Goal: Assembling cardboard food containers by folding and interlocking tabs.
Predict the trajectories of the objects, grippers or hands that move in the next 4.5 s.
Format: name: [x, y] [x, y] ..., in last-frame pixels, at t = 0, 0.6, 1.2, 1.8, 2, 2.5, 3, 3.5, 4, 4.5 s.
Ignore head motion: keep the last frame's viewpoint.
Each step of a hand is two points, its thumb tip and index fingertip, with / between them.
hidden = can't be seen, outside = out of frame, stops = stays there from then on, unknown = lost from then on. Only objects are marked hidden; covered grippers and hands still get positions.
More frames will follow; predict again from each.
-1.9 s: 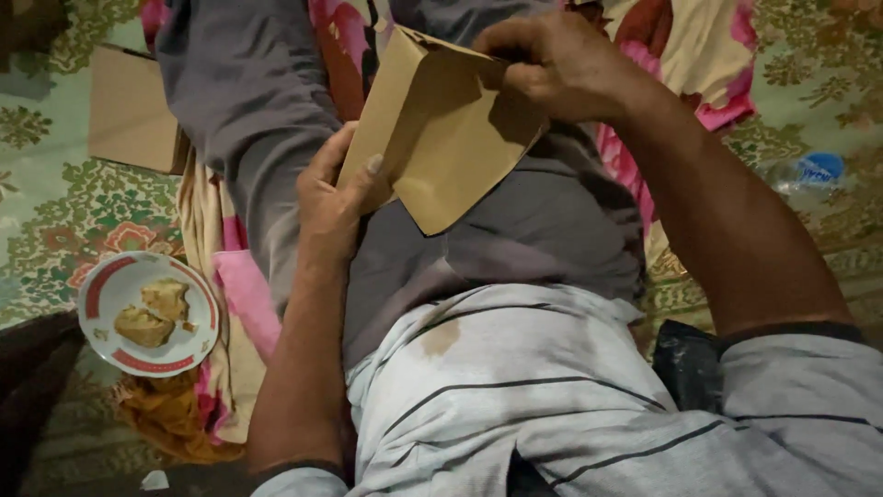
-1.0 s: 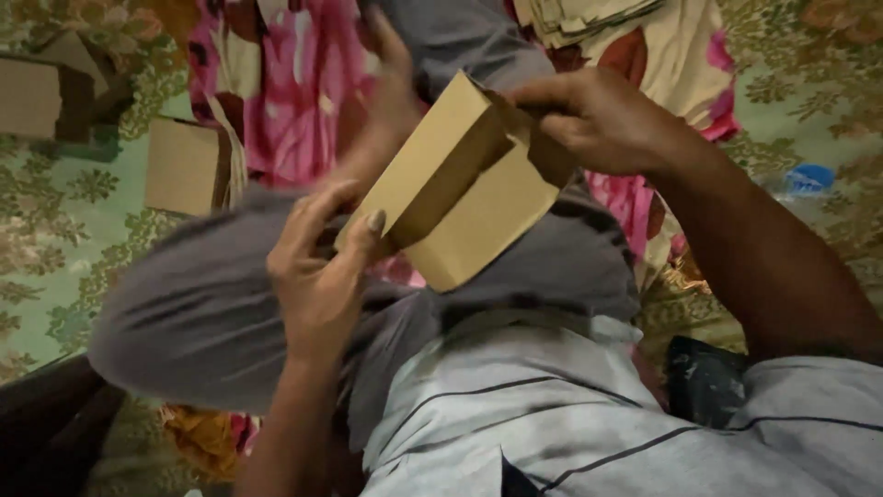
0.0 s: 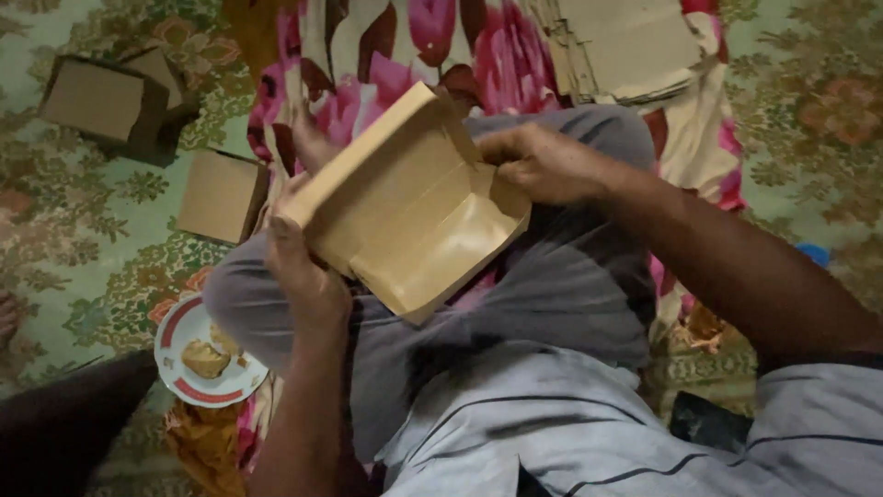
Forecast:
folded brown cardboard food box: [407, 204] [392, 166] [384, 181] [388, 197] [394, 200] [395, 202] [409, 229] [398, 234] [412, 241] [411, 237]
left hand: [269, 217]/[303, 176] [346, 180]/[337, 167] [333, 172]/[321, 155] [306, 226]/[301, 181] [327, 218]/[320, 185] [343, 212]/[329, 187] [329, 226]/[339, 207] [358, 226]/[340, 188] [375, 231]/[361, 199] [378, 235]/[373, 209]
right hand: [491, 179]/[456, 172] [460, 152]/[441, 142] [440, 141]/[423, 127] [441, 159]/[427, 147] [448, 163]/[436, 152] [441, 166]/[433, 156] [461, 219]/[448, 184] [459, 215]/[444, 202] [470, 239]/[479, 223] [444, 228]/[452, 217]

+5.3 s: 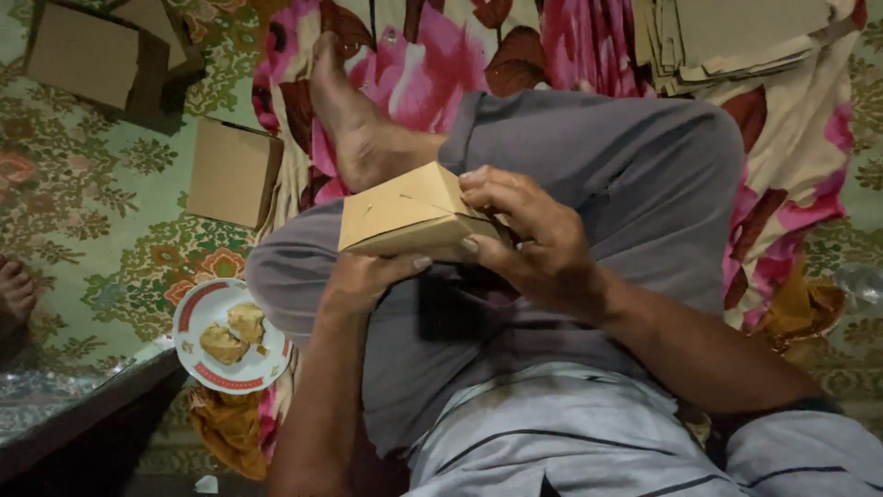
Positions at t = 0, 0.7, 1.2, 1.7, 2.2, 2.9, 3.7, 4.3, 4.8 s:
folded brown cardboard food box: [418, 217] [382, 201] [365, 192] [375, 193] [377, 192] [373, 189] [372, 182] [370, 181] [393, 184]
left hand: [422, 257]/[414, 217] [362, 232]/[350, 183] [340, 217]/[345, 179] [348, 211]/[362, 186] [348, 210]/[362, 180] [353, 210]/[361, 178] [361, 205]/[360, 183] [360, 201]/[359, 183] [391, 194]/[390, 181]
right hand: [461, 240]/[465, 193] [488, 259]/[470, 181] [461, 268]/[454, 213] [457, 248]/[453, 229] [455, 255]/[464, 246] [463, 253]/[459, 250] [469, 235]/[468, 232] [468, 225]/[465, 222] [472, 208]/[483, 163]

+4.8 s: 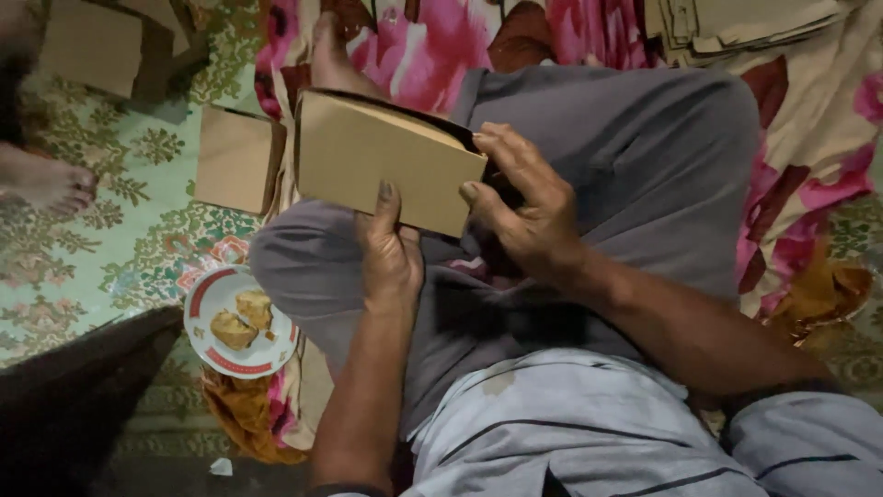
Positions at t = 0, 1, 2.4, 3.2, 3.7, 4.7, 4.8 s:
folded brown cardboard food box: [389, 163] [448, 187] [451, 225] [371, 40] [236, 3] stops
flat cardboard box blank with two holes: [766, 14] [766, 14] [766, 14] [766, 14] [766, 14] outside outside
left hand: [386, 172]/[385, 160] [393, 194]/[345, 151] [386, 193]/[382, 175] [373, 181]/[368, 157] [393, 174]/[396, 157] [440, 196]/[444, 183] [442, 196]/[445, 184]
right hand: [467, 183]/[478, 137] [524, 129]/[516, 92] [516, 137]/[493, 150] [439, 11]/[433, 15] [390, 123]/[396, 123] [682, 40]/[721, 36] [682, 40]/[718, 39]

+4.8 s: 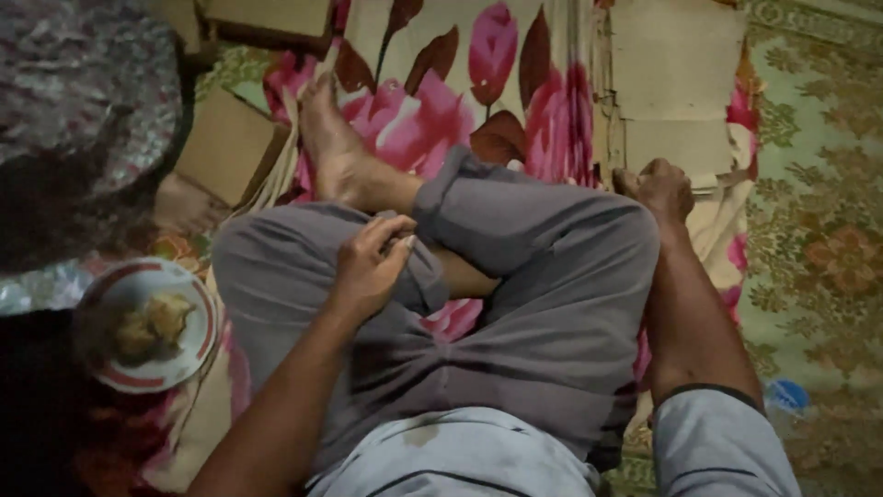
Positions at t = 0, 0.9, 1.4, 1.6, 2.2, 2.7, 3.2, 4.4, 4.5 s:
flat cardboard box blank with two holes: [673, 86] [677, 170] [671, 167] [674, 145] [479, 227] [514, 227] [568, 176] [527, 136] [527, 140]
left hand: [406, 239]/[412, 229] [418, 253]/[424, 241] [426, 251]/[432, 236] [425, 252]/[430, 235] [395, 216]/[396, 217] [406, 227]/[408, 207] [403, 225]/[411, 224] [394, 195]/[398, 179] [394, 193]/[399, 183]
right hand: [618, 174]/[643, 181] [639, 175]/[644, 155] [700, 153]/[692, 163] [701, 133]/[696, 151] [433, 361]/[440, 352] [527, 154]/[545, 135] [554, 152]/[541, 153] [545, 167]/[539, 164] [545, 169]/[561, 190]

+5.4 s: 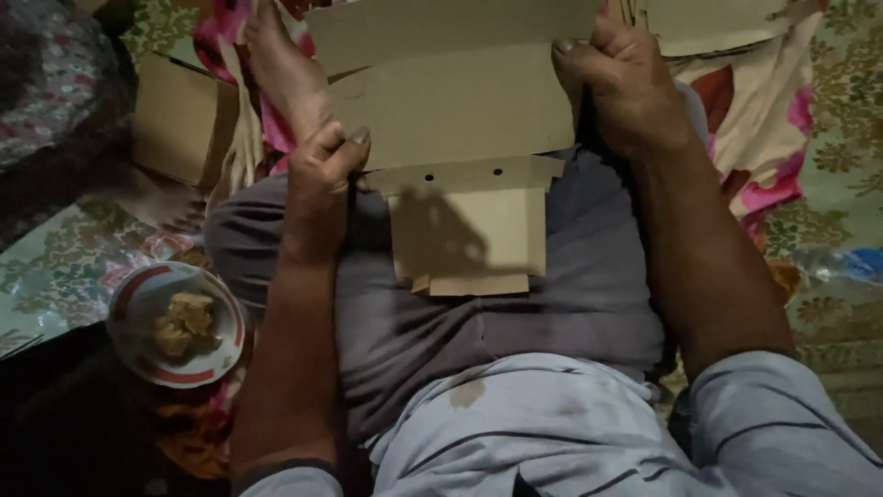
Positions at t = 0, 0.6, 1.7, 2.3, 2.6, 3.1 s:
flat cardboard box blank with two holes: [458, 135] [470, 141] [482, 195] [459, 229] [459, 237] [462, 243]
left hand: [368, 136]/[341, 167] [392, 155]/[393, 161] [436, 278]/[437, 267] [368, 285]/[376, 256] [362, 280]/[372, 261] [413, 214]/[396, 190]
right hand: [557, 52]/[542, 40] [572, 58]/[610, 67] [579, 107]/[571, 97] [561, 175]/[564, 146] [553, 202]/[565, 210] [571, 218]/[552, 180]

